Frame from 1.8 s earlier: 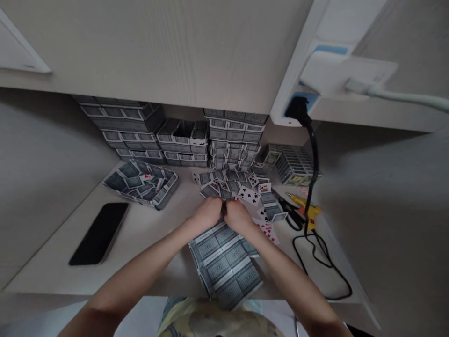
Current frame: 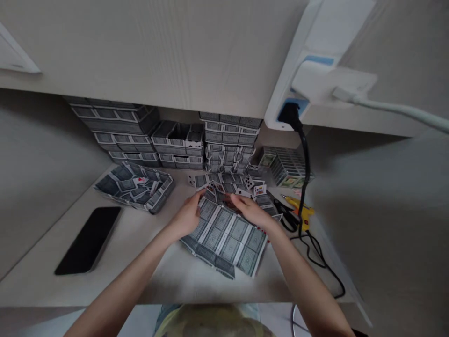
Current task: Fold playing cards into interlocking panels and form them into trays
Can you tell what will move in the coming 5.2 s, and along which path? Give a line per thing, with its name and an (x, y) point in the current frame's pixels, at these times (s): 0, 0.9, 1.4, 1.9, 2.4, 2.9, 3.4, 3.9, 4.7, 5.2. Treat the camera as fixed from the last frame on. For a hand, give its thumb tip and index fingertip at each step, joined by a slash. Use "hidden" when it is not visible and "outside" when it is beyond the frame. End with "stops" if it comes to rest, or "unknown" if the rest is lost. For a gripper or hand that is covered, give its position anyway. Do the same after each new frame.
partly built playing-card tray: (224, 238) (209, 236) (207, 239) (208, 232) (203, 237) (202, 239) (202, 239) stops
black clubs playing card: (243, 193) (242, 196) (242, 198) (243, 195) (232, 208) (228, 210) stops
left hand: (198, 209)/(205, 191) (192, 213)/(194, 209) (217, 219)/(222, 207) (221, 207)/(220, 208) (215, 215)/(215, 209) (215, 215)/(214, 211) (217, 215)/(215, 211) (217, 216)/(216, 211) (217, 219)/(217, 211) (216, 213)/(215, 212)
right hand: (232, 197)/(223, 197) (235, 199)/(234, 195) (242, 204)/(246, 194) (242, 196)/(240, 193) (234, 210)/(233, 215) (233, 213)/(231, 216) stops

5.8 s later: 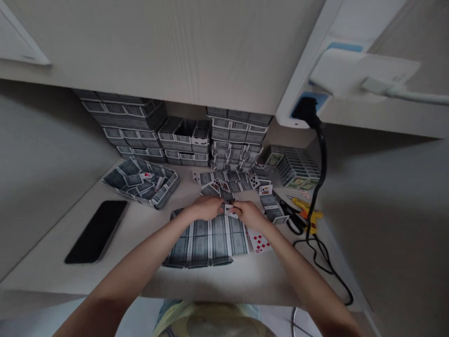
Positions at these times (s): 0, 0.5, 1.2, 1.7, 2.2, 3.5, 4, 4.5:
partly built playing-card tray: (206, 240) (206, 241) (207, 242) (207, 243) (206, 244) (203, 253) stops
left hand: (222, 211)/(221, 209) (222, 210)/(221, 209) (221, 212)/(221, 213) (229, 206)/(222, 212) (230, 204)/(222, 213) (224, 209)/(222, 208) (220, 206)/(224, 207) (219, 208)/(222, 212)
right hand: (232, 210)/(233, 214) (230, 211)/(229, 216) (227, 215)/(229, 217) (225, 211)/(226, 213) (222, 213)/(219, 210) (229, 217)/(227, 208) (230, 218)/(229, 210) (230, 218)/(230, 212)

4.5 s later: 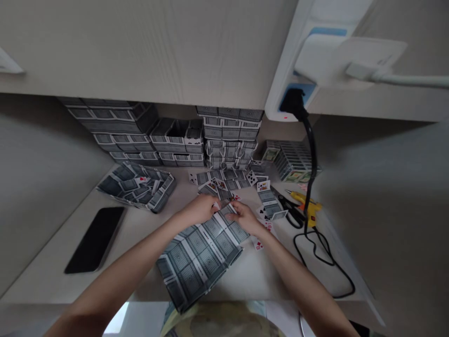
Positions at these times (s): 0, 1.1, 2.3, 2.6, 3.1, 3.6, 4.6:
partly built playing-card tray: (201, 256) (221, 266) (222, 259) (221, 263) (219, 263) (218, 263) (216, 266)
left hand: (216, 208)/(220, 211) (212, 221)/(223, 200) (213, 212)/(214, 213) (216, 214)/(217, 214) (215, 213)/(219, 207) (216, 211)/(215, 214) (216, 215)/(218, 214)
right hand: (228, 217)/(228, 211) (225, 214)/(221, 213) (226, 214)/(226, 211) (232, 216)/(227, 212) (221, 211)/(224, 212) (228, 214)/(224, 214) (228, 218)/(224, 216)

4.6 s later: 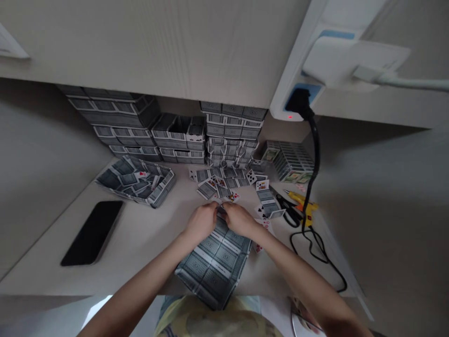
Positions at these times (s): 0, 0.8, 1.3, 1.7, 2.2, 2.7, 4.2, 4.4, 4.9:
partly built playing-card tray: (214, 262) (214, 263) (219, 257) (218, 258) (220, 258) (220, 256) (218, 243) (219, 246) (221, 228)
left hand: (215, 212)/(217, 211) (210, 216)/(215, 213) (215, 210)/(220, 204) (215, 210)/(219, 204) (215, 213)/(218, 213) (217, 209)/(220, 204) (204, 199)/(211, 200) (205, 200)/(213, 202) (208, 209)/(210, 192)
right hand: (227, 215)/(223, 213) (223, 215)/(218, 211) (223, 214)/(219, 207) (225, 214)/(220, 209) (225, 211)/(220, 210) (223, 213)/(216, 208) (232, 198)/(227, 202) (230, 197)/(223, 204) (229, 215)/(228, 195)

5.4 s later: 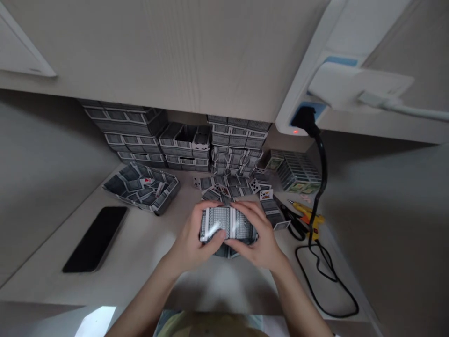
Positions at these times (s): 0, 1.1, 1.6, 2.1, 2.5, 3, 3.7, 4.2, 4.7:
partly built playing-card tray: (227, 229) (224, 232) (231, 232) (206, 249) (207, 256) (208, 260) (210, 258) (210, 260) (208, 262)
red face playing card: hidden hidden hidden (236, 204) (236, 204) (234, 204) (232, 206) (239, 210) (226, 207)
left hand: (222, 233)/(217, 208) (227, 239)/(220, 208) (227, 237)/(218, 202) (198, 206)/(198, 207) (198, 212)/(194, 219) (217, 218)/(217, 215) (219, 218)/(218, 214) (223, 219)/(219, 214) (222, 219)/(223, 217)
right hand: (229, 241)/(233, 206) (228, 241)/(214, 213) (238, 239)/(237, 208) (242, 206)/(237, 201) (243, 196)/(241, 188) (231, 208)/(228, 200) (231, 213)/(238, 198) (242, 219)/(246, 220) (233, 209)/(231, 212)

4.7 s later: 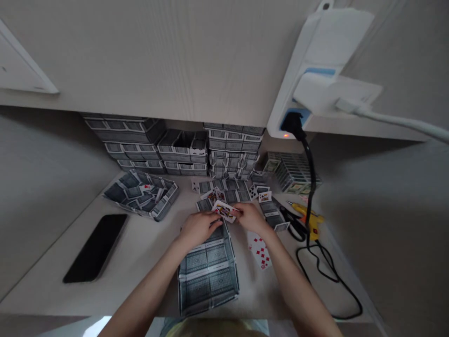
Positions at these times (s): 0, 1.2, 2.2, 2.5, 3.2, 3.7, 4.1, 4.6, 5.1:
red face playing card: (224, 211) (234, 214) (231, 218) (232, 217) (232, 218) (230, 219) (226, 218) stops
right hand: (232, 212)/(230, 215) (243, 213)/(235, 214) (243, 218)/(228, 218) (241, 218)/(230, 218) (241, 216)/(226, 216) (241, 221)/(226, 218) (233, 220)/(221, 217) (233, 217)/(225, 216) (230, 219)/(221, 218)

